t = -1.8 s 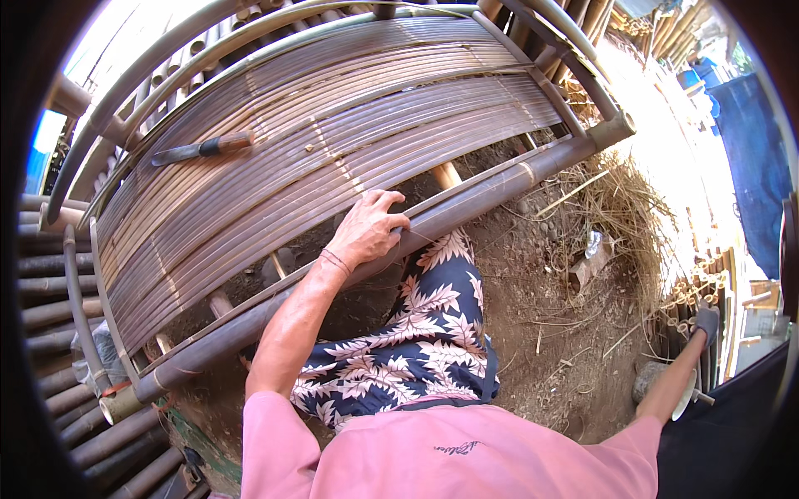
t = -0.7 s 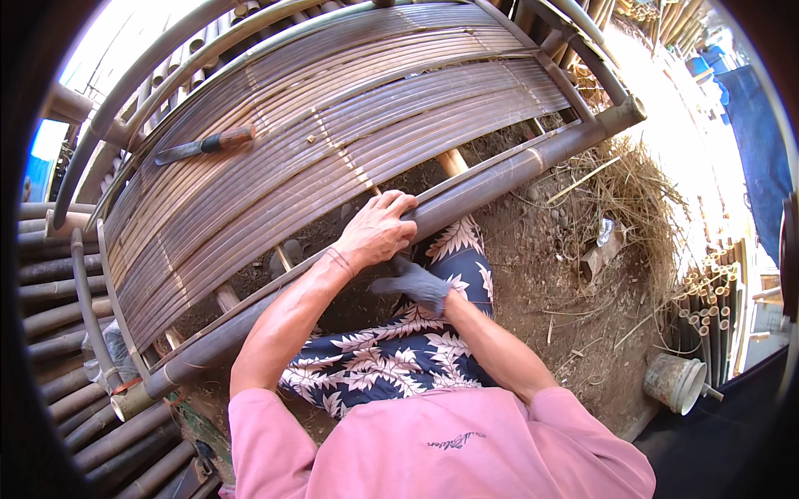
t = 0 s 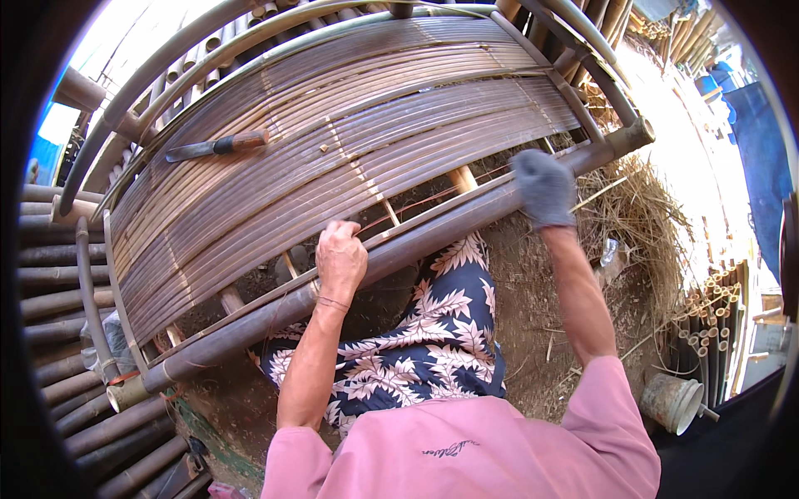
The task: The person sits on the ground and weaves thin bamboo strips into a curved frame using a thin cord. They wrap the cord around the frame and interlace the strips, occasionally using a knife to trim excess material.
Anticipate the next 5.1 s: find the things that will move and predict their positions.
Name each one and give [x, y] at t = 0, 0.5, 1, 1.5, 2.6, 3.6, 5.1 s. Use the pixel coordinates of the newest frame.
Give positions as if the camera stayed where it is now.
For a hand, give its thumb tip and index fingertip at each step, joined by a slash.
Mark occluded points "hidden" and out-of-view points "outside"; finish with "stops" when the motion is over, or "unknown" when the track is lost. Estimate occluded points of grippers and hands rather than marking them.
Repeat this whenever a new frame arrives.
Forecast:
thin orange cord: [418, 203] [391, 219] [392, 225] [541, 267] [427, 184] [418, 234] [418, 234]
thin orange cord: hidden hidden hidden hidden hidden [389, 254] [322, 254]
left hand: [350, 233]/[358, 226] [384, 233]/[384, 236] [383, 238]/[386, 242] [387, 234]/[386, 239] [396, 233]/[398, 236] [351, 266]/[330, 248] [297, 271]/[300, 273]
right hand: [517, 162]/[521, 166] [408, 227]/[410, 227] [396, 243]/[394, 230] [695, 324]/[694, 320] [451, 165]/[427, 172] [487, 240]/[480, 250] [330, 254]/[338, 252]

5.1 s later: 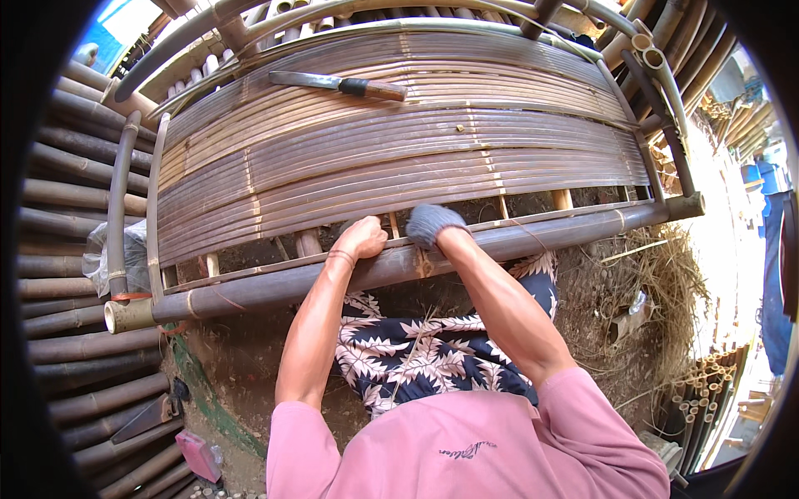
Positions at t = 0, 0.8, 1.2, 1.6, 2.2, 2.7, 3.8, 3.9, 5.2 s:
thin orange cord: [397, 228] [408, 244] [546, 294] [465, 259] [440, 267] [414, 232] [421, 268] stops
thin orange cord: [231, 299] [231, 299] [231, 299] [231, 299] [231, 299] [231, 299] [231, 299] [231, 299] [268, 342]
short bamboo sliver: [418, 339] [418, 339] [418, 339] [418, 339] [418, 339] [418, 339] [292, 390] hidden hidden
left hand: [375, 236]/[375, 240] [386, 234]/[391, 238] [379, 239]/[373, 232] [381, 239]/[379, 225] [264, 170]/[270, 183] [392, 244]/[390, 243] [308, 364]/[295, 356] [264, 347]/[251, 348] [210, 240]/[215, 242]
right hand: [415, 230]/[420, 231] [436, 265]/[430, 262] [727, 362]/[721, 359] [556, 304]/[570, 281] [452, 291]/[455, 297] [436, 213]/[448, 229] [483, 280]/[466, 282] [518, 307]/[510, 294] [338, 418]/[319, 403]

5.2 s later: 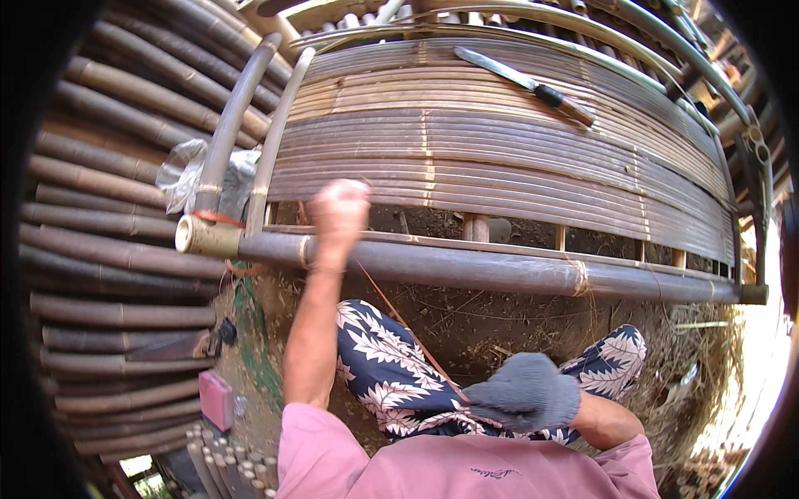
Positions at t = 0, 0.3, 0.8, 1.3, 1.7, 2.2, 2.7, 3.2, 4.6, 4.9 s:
thin orange cord: [402, 318] [444, 263] [362, 242] [376, 216] [347, 207] [455, 326] [344, 317] [358, 221] [388, 239] [388, 239]
long thin bamboo strip: hidden hidden hidden hidden hidden hidden hidden [400, 201] [412, 203] [422, 205]
left hand: [356, 188]/[360, 192] [388, 274]/[397, 228] [342, 220]/[340, 233] [357, 225]/[364, 225] [335, 220]/[344, 226] [373, 278]/[383, 257] [341, 407]/[339, 400] [352, 229]/[358, 232] [349, 225]/[337, 195] [342, 222]/[327, 194]
right hand: [478, 418]/[462, 399] [498, 297]/[495, 267] [439, 227]/[450, 230] [393, 239]/[395, 237] [334, 248]/[338, 218] unknown

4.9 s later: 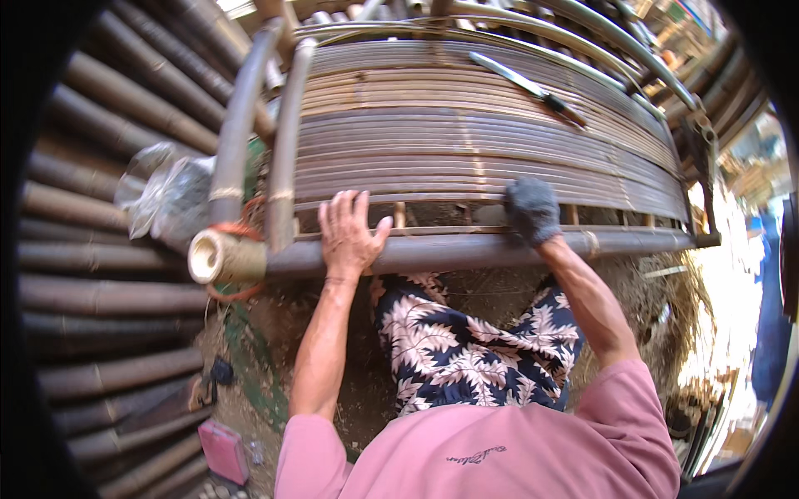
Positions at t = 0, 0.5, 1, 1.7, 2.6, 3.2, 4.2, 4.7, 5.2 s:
thin orange cord: hidden [594, 264] [594, 264] [594, 264] hidden hidden hidden [614, 264] [656, 253]
thin orange cord: [444, 232] [444, 232] [527, 229] [396, 209] [447, 287] [380, 214] [459, 272] [425, 255] [425, 255]
long thin bamboo strip: [462, 197] [433, 227] [499, 231] stops
left hand: [387, 220]/[365, 193] [368, 221]/[365, 219] [447, 234]/[448, 221] [388, 223]/[383, 224] [508, 369]/[497, 366] [387, 223]/[385, 224] [417, 224]/[417, 207] [567, 250]/[584, 244] [579, 212]/[578, 212]
right hand: [512, 193]/[516, 195] [470, 233]/[476, 225] [684, 210]/[665, 217] [416, 232]/[415, 227] [470, 267]/[466, 278] [436, 158]/[427, 180] [516, 289]/[495, 298] [561, 289]/[577, 277] [665, 287]/[657, 287]

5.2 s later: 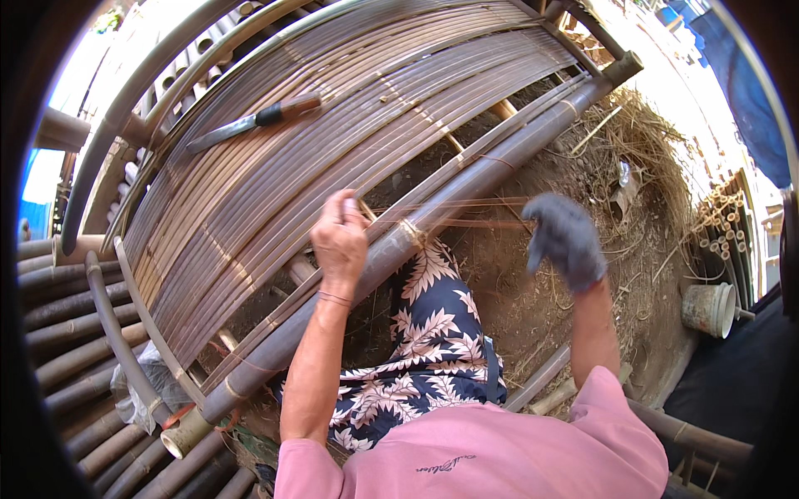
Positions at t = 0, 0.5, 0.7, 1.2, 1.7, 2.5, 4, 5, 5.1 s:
thin orange cord: [456, 206] [376, 216] [380, 214] [373, 219] [534, 242] [403, 229] [409, 247] [392, 269] [393, 270]
left hand: [354, 207]/[359, 203] [361, 233]/[356, 238] [373, 228]/[368, 233] [368, 227]/[373, 229] [361, 209]/[362, 226] [374, 229]/[375, 235] [375, 228]/[365, 224] [448, 351]/[436, 348] [464, 353]/[456, 339]
right hand: [539, 209]/[527, 216] [398, 192]/[401, 191] [392, 216]/[393, 215] [382, 227]/[374, 212] [703, 288]/[696, 282] [562, 239]/[574, 219] [433, 270]/[442, 281] [528, 233]/[532, 240] [538, 204]/[551, 198]

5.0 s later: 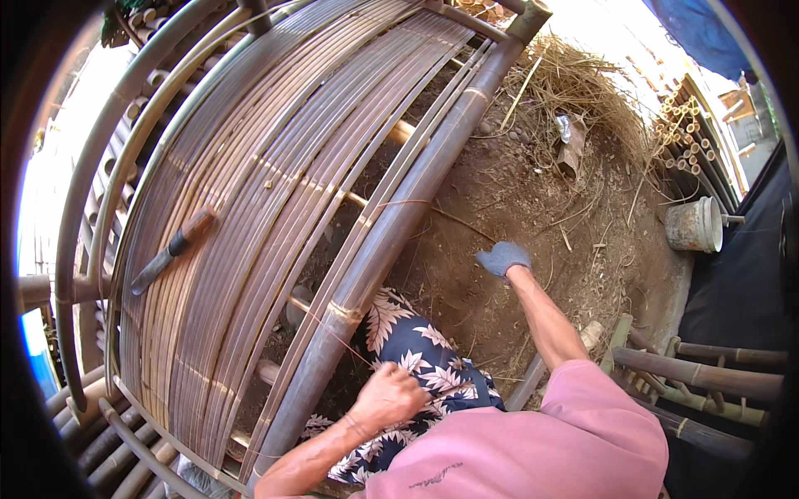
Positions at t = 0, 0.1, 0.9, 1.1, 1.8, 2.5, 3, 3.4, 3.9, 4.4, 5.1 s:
thin orange cord: [402, 202] [402, 202] [369, 203] [354, 203] [415, 220] [502, 175] [421, 151] [305, 131] [300, 157] [323, 173] [468, 201]
left hand: [422, 397]/[410, 398] [438, 393]/[426, 383] [346, 223]/[347, 226] [354, 215]/[354, 225] [346, 210]/[355, 209] [419, 209]/[403, 192] [414, 159]/[408, 159] [330, 145]/[331, 151] [311, 160]/[311, 167] [290, 166]/[296, 171] [259, 142]/[252, 147]
right hand: [472, 243]/[479, 246] [470, 215]/[485, 197] [389, 143]/[395, 148] [367, 195]/[370, 194] [480, 195]/[468, 190] [642, 149]/[630, 116] [591, 72]/[592, 53] [378, 193]/[379, 168] [347, 179]/[350, 171] [419, 111]/[412, 117] [628, 154]/[607, 142]

